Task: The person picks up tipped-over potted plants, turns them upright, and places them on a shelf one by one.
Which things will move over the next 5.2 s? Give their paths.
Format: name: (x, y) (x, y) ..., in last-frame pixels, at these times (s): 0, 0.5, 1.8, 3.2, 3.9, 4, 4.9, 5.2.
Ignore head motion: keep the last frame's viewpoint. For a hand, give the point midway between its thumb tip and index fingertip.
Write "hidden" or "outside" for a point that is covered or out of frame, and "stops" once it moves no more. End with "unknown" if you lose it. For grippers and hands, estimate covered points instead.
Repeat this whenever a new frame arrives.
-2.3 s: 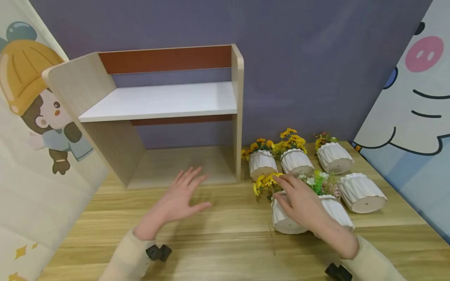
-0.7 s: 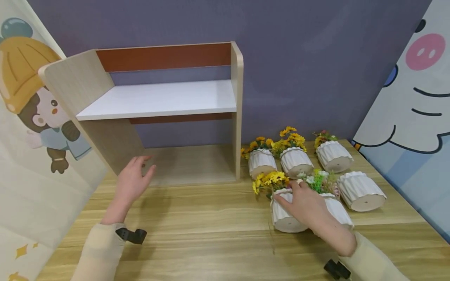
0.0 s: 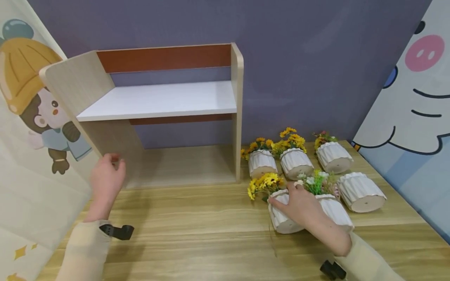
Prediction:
white pot of yellow sunflowers: (281, 208) (279, 209) (278, 209) (275, 208) (273, 210) (271, 210) (263, 205) (258, 203)
left hand: (119, 159) (99, 153) (93, 145) (94, 145) (94, 145) (94, 145) (99, 148) (100, 147)
right hand: (281, 192) (280, 194) (280, 195) (275, 195) (272, 199) (271, 198) (263, 194) (258, 191)

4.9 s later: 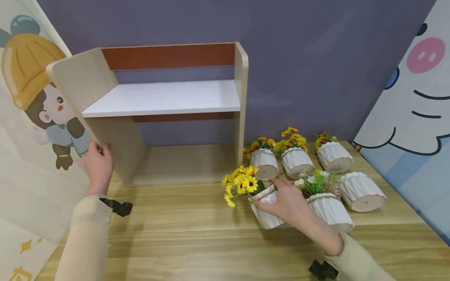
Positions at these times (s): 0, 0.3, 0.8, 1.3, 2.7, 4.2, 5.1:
white pot of yellow sunflowers: (264, 203) (260, 202) (257, 198) (254, 196) (231, 175) (215, 147) (213, 124)
right hand: (264, 192) (260, 190) (258, 186) (253, 186) (228, 165) (212, 134) (214, 109)

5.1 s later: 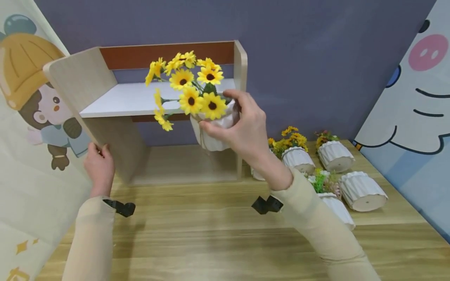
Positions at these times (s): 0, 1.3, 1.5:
white pot of yellow sunflowers: (212, 123) (206, 94) (205, 93)
right hand: (214, 108) (207, 78) (206, 78)

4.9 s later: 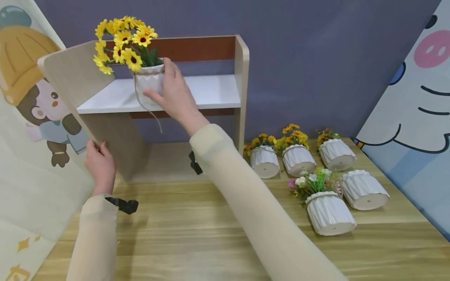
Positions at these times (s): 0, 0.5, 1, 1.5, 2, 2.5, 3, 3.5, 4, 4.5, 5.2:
left hand: (99, 144) (106, 143) (107, 148) (114, 150) (123, 151) stops
right hand: (153, 73) (161, 70) (161, 72) (160, 71) (161, 72) (161, 72) (167, 79) (169, 96) (181, 111) (197, 141) (219, 159)

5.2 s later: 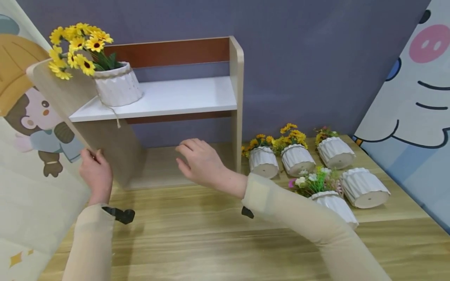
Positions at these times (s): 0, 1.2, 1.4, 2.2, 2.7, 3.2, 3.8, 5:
right hand: (177, 156) (213, 171) (220, 172) (240, 178) (261, 184) (277, 188) (291, 188) (315, 203)

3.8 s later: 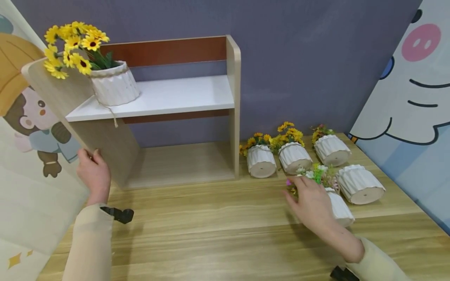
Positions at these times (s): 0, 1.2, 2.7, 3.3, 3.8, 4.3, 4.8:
white pot of mixed purple, cream and white flowers: (335, 205) (326, 203) (314, 204) (311, 203) (313, 202) (311, 199) (306, 197)
right hand: (289, 186) (312, 200) (314, 201) (310, 201) (315, 200) (313, 196) (310, 196)

